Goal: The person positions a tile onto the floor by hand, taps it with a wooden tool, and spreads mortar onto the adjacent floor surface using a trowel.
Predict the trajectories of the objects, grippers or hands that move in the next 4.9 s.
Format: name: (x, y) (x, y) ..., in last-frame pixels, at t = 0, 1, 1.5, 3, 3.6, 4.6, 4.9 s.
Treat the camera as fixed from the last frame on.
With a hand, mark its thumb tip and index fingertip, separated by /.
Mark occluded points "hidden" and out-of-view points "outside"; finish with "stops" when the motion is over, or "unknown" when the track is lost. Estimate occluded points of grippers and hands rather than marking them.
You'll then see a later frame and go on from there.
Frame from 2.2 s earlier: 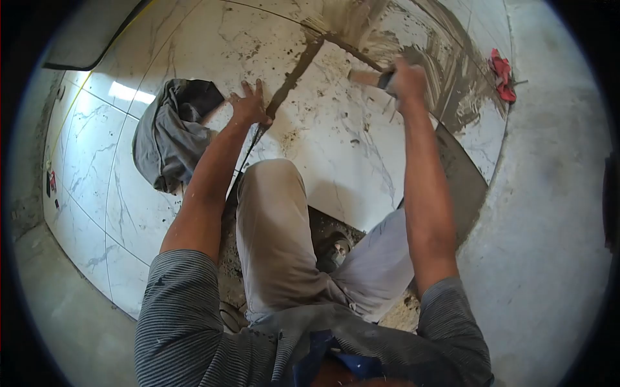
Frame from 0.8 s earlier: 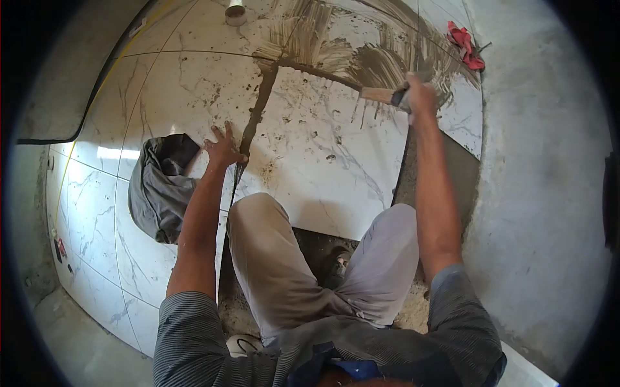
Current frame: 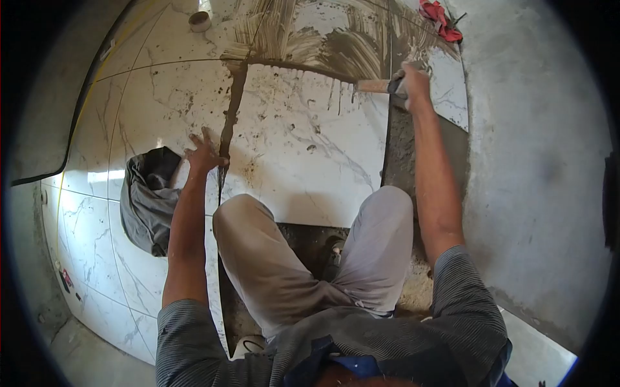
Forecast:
hammer with wooden handle: (386, 86) (281, 72) (271, 79) (250, 134) (246, 154) (275, 136) (284, 122)
right hand: (398, 62)/(395, 69) (279, 37)/(282, 48) (269, 45)/(273, 56) (246, 105)/(252, 119) (235, 142)/(244, 140) (284, 101)/(282, 110) (293, 88)/(291, 97)

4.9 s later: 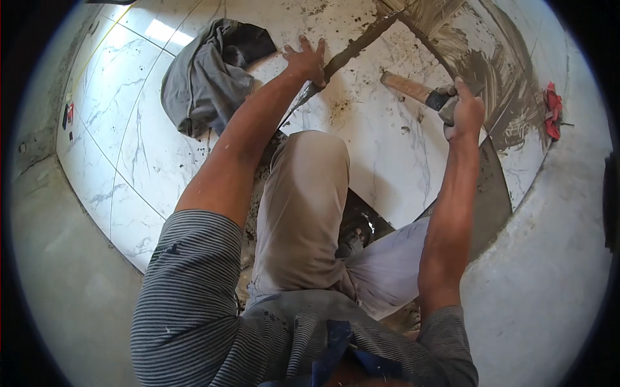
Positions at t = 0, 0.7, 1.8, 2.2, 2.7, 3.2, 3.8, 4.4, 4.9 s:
hammer with wooden handle: (426, 96) (468, 98) (496, 132) (509, 196) (498, 187) (510, 145) (481, 98) (470, 61) (451, 47)
left hand: (323, 82)/(321, 37) (363, 59)/(346, 18) (357, 59)/(343, 21) (363, 59)/(346, 20) stops
right hand: (457, 78)/(449, 82) (497, 91)/(490, 96) (520, 129)/(511, 130) (529, 213)/(526, 212) (520, 201)/(518, 202) (532, 147)/(527, 148) (507, 86)/(497, 90) (492, 49)/(481, 56) (472, 29)/(464, 39)

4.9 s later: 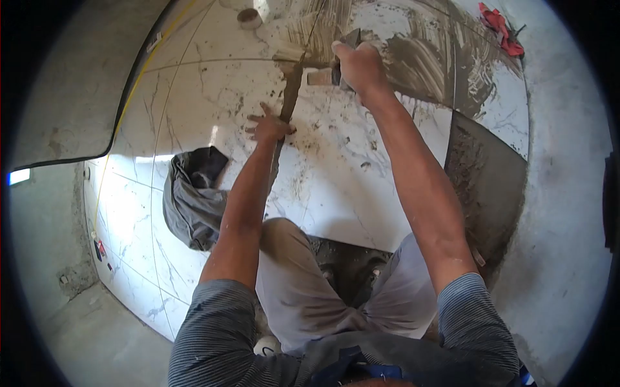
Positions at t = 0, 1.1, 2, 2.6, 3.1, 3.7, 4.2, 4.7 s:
hammer with wooden handle: (331, 76) (328, 107) (365, 114) (410, 105) (345, 129) (307, 170) (330, 145) (336, 103)
right hand: (333, 43)/(339, 56) (327, 74)/(333, 88) (374, 82)/(376, 98) (433, 77)/(425, 88) (352, 101)/(349, 102) (301, 147)/(306, 145) (333, 115)/(336, 118) (340, 69)/(343, 84)

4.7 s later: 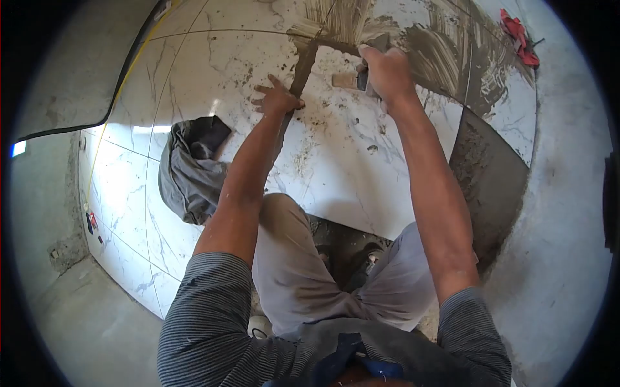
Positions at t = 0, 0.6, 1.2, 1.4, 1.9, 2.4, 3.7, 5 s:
hammer with wooden handle: (356, 80) (372, 83) (361, 85) (350, 93) (347, 104) (328, 135) (359, 63) (451, 108)
right hand: (366, 47)/(365, 62) (380, 52)/(380, 68) (370, 51)/(371, 68) (357, 60)/(359, 74) (350, 65)/(349, 78) (327, 98)/(328, 113) (365, 27)/(368, 40) (464, 85)/(457, 98)

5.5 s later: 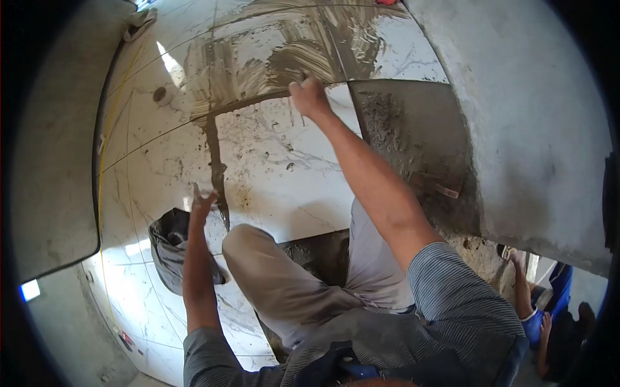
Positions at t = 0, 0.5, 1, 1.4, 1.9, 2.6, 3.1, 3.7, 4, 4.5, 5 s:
hammer with wooden handle: (304, 78) (319, 132) (275, 133) (240, 161) (235, 172) (321, 138) (309, 150) (327, 122) (319, 113) (293, 130) (254, 146)
left hand: (216, 191)/(198, 183) (245, 283)/(235, 281) (248, 247)/(257, 255) (246, 242)/(254, 249) (249, 240)/(252, 246) unknown
right hand: (293, 81)/(300, 74) (317, 108)/(322, 119) (269, 97)/(270, 106) (224, 128)/(230, 133) (217, 139)/(221, 144) (336, 109)/(335, 117) (315, 125)/(315, 132) (321, 129)/(326, 119) (313, 120)/(321, 113) (292, 104)/(294, 114) (251, 112)/(254, 121)

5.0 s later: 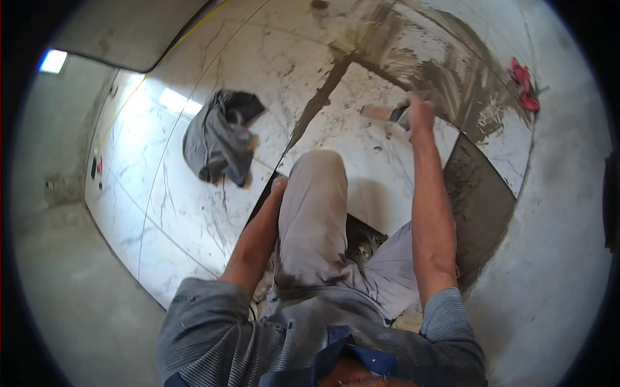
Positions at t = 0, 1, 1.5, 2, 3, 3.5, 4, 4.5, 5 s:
hammer with wooden handle: (388, 114) (391, 112) (385, 105) (390, 131) (385, 90) (392, 82) (380, 132) (384, 144) (389, 133)
right hand: (410, 91)/(405, 98) (413, 91)/(410, 96) (402, 83)/(401, 87) (408, 108)/(403, 113) (403, 63)/(400, 68) (408, 61)/(405, 64) (398, 115)/(396, 112) (418, 146)/(413, 134) (419, 149)/(416, 133)

